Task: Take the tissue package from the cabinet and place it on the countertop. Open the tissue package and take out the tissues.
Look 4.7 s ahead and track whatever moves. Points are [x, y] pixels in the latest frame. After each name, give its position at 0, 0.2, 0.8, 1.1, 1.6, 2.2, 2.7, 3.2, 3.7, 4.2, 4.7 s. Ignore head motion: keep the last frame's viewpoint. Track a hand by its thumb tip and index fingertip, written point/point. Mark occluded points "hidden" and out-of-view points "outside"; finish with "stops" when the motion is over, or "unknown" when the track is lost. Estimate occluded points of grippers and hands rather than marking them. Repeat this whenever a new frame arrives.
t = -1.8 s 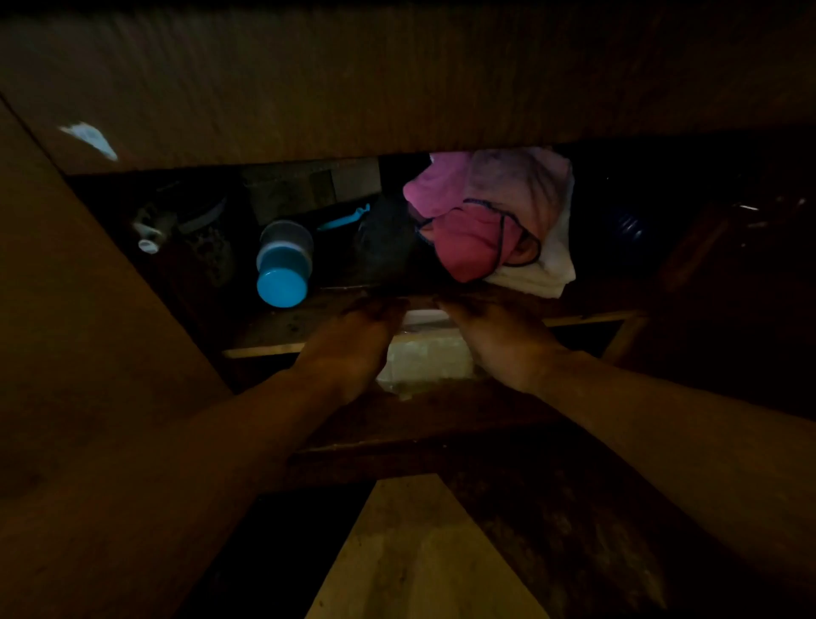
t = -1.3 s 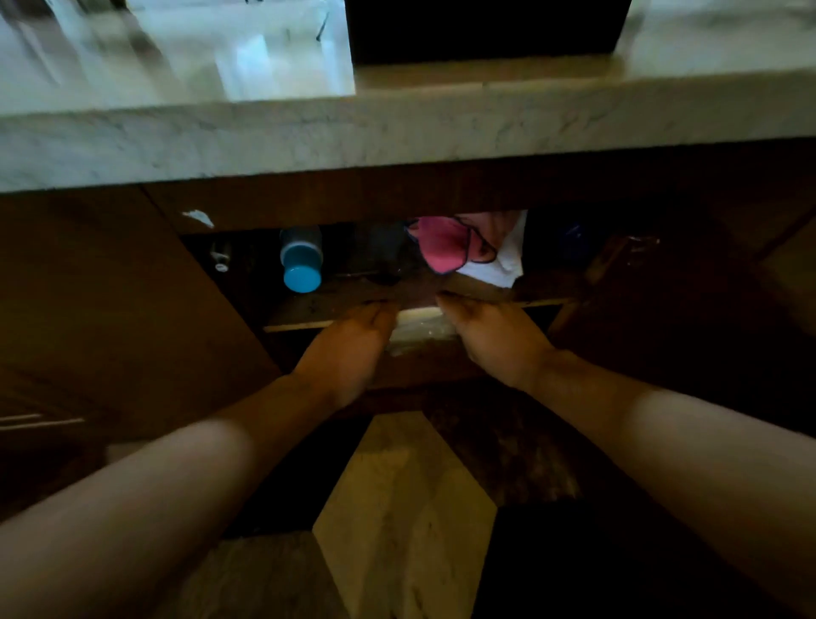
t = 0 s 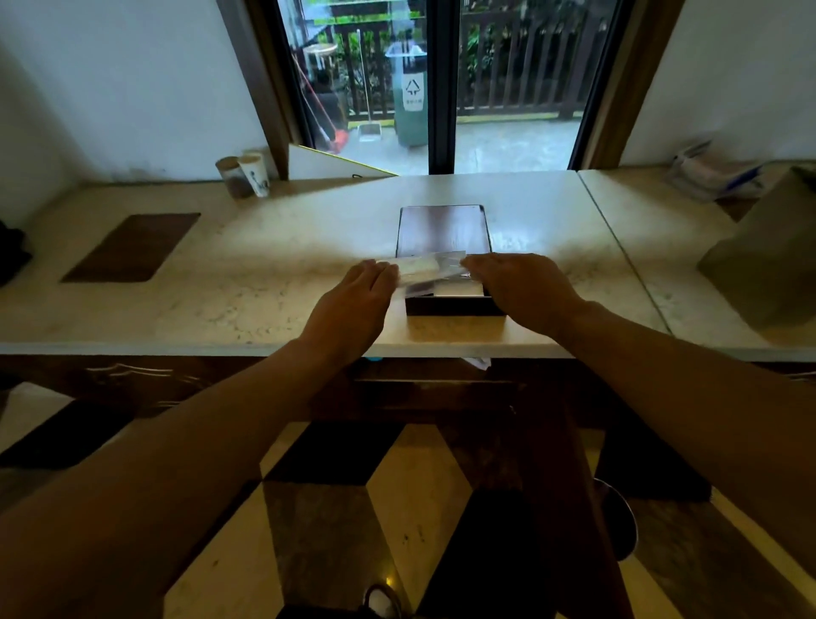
clear plastic zip bag: [431, 269] [430, 252] [402, 248] [400, 279] [394, 275] [398, 275] [399, 276] [398, 274] [398, 285] [396, 274] [395, 273]
stack of white tissues: [418, 269] [416, 250] [391, 250] [391, 290] [394, 284] [400, 284] [401, 285] [399, 283] [397, 289] [397, 280] [391, 277]
left hand: [374, 297]/[386, 267] [378, 273]/[385, 250] [365, 258]/[370, 256] [370, 291]/[376, 295] [373, 288]/[366, 286] [392, 256]/[395, 269] [394, 257]/[391, 272] [390, 260]/[393, 267] [387, 269]/[392, 281] [388, 266]/[388, 280] [371, 272]/[368, 279]
right hand: [497, 279]/[468, 258] [474, 251]/[464, 238] [435, 237]/[433, 235] [419, 255]/[420, 253] [405, 260]/[407, 262] [399, 263]/[393, 257] [394, 267]/[391, 259] [393, 257]/[392, 258] [389, 267]/[393, 272] [398, 259]/[405, 264] [414, 252]/[422, 255]

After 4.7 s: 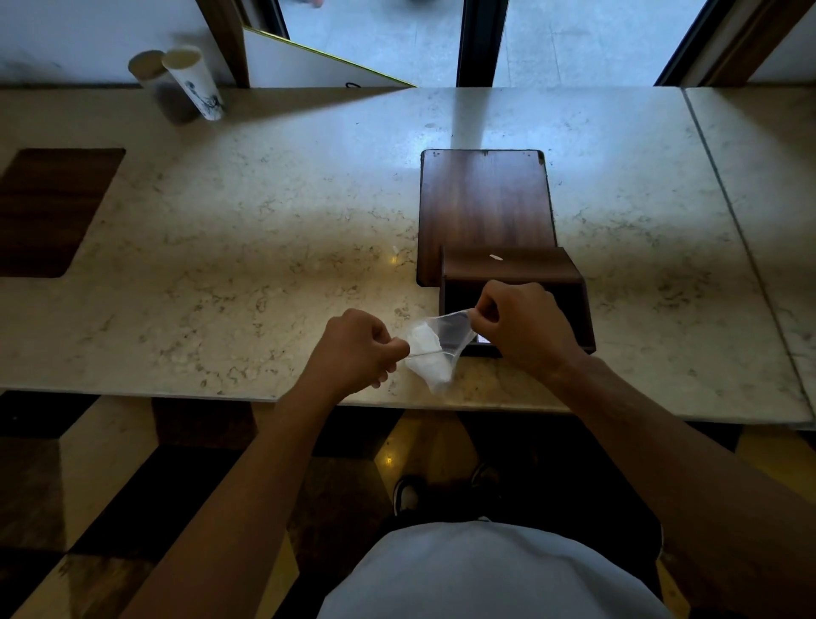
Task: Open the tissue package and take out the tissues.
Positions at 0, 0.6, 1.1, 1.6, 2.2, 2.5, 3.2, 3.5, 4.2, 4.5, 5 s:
clear plastic zip bag: [436, 348] [436, 348] [427, 336] [437, 353] [471, 378] [470, 383] [466, 386] [475, 374] [474, 354] [402, 341] [357, 347]
stack of white tissues: [430, 356] [436, 365] [422, 334] [430, 348] [445, 375] [452, 383] [453, 385] [463, 369] [523, 340] [530, 315] [502, 301]
left hand: [397, 345]/[393, 363] [424, 334]/[431, 357] [449, 341]/[448, 377] [394, 329]/[421, 369] [440, 356]/[440, 357] [448, 365]/[449, 358] [450, 361]/[446, 357] [448, 346]/[448, 350] [442, 338]/[442, 349] [382, 330]/[384, 336] [335, 336]/[335, 345]
right hand: [467, 309]/[481, 315] [445, 334]/[436, 329] [440, 355]/[447, 349] [433, 366]/[451, 352] [490, 380]/[485, 364] [488, 382]/[483, 367] [477, 385]/[475, 378] [493, 371]/[488, 364] [542, 332]/[534, 326] [546, 310]/[543, 306] [522, 298]/[520, 297]

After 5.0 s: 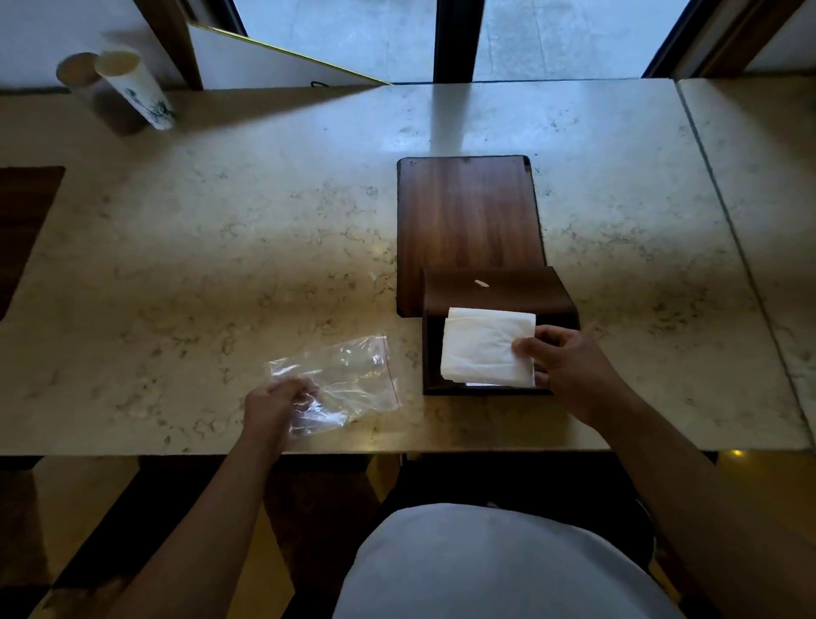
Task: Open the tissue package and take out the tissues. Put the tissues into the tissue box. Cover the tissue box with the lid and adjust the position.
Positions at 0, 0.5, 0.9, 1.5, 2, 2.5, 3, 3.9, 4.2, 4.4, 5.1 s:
clear plastic zip bag: [335, 385] [334, 376] [373, 370] stops
stack of white tissues: [488, 348] [467, 328] [501, 321] [571, 323] [552, 325] [545, 326] [547, 323] [579, 333] stops
left hand: [309, 380]/[310, 390] [300, 369]/[276, 355] [410, 303]/[410, 326] [483, 341]/[477, 333] [477, 347]/[475, 342] [479, 350]/[466, 346] [480, 348]/[460, 341] [445, 302]/[447, 301] [424, 293]/[423, 295] [429, 293]/[429, 292] [415, 278]/[421, 288]
right hand: [510, 341]/[508, 339] [497, 336]/[495, 333] [501, 333]/[497, 329] [529, 344]/[524, 340] [528, 342]/[532, 343] [529, 346]/[537, 353] [528, 343]/[541, 349] [559, 308]/[557, 302] [574, 297]/[569, 305] [571, 294]/[564, 299] [603, 275]/[589, 291]

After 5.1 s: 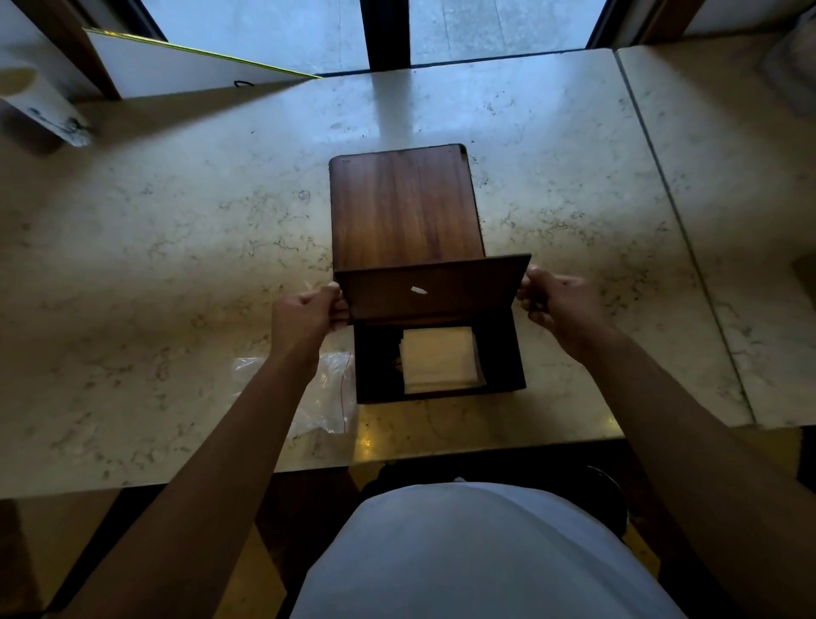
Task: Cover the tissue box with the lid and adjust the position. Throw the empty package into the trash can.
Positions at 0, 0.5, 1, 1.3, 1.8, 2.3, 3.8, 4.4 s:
clear plastic zip bag: [310, 394] [310, 394] [310, 394] [310, 394] [310, 394] [310, 394] [310, 394] [193, 450]
stack of white tissues: [440, 359] [440, 359] hidden hidden hidden [436, 315] [438, 353] [438, 353]
dark brown tissue box with hinged lid: [437, 340] [439, 355] [438, 357] [437, 357] [438, 355] [436, 331] [437, 357] [444, 354]
left hand: [335, 291]/[345, 300] [347, 360]/[346, 357] [354, 363]/[355, 359] [354, 358]/[363, 360] [370, 303]/[366, 336] [347, 309]/[342, 314] [343, 354]/[341, 342] [255, 441]/[257, 448]
right hand: [527, 271]/[517, 286] [522, 340]/[523, 346] [522, 344]/[517, 357] [521, 328]/[525, 350] [518, 291]/[501, 334] [520, 286]/[518, 289] [472, 316]/[473, 292] [305, 366]/[312, 358]

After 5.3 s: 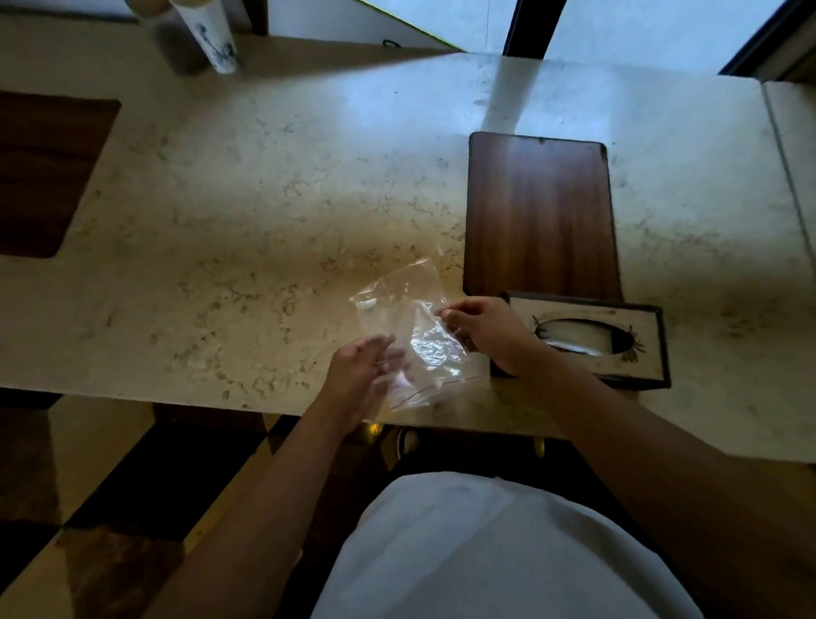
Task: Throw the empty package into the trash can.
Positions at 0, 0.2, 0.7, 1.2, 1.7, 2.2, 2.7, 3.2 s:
clear plastic zip bag: [418, 338] [451, 327] [594, 367] [742, 425] outside [689, 543] [636, 529] [660, 535]
left hand: [392, 341]/[399, 344] [419, 341]/[426, 343] [528, 350]/[544, 331] [736, 409]/[707, 383] outside [678, 513]/[681, 517] [632, 512]/[627, 506] [660, 520]/[654, 508]
right hand: [448, 312]/[440, 316] [487, 304]/[478, 306] [635, 334]/[616, 338] [765, 429]/[786, 395] outside [684, 574]/[684, 573] [633, 551]/[646, 560] [662, 558]/[654, 562]

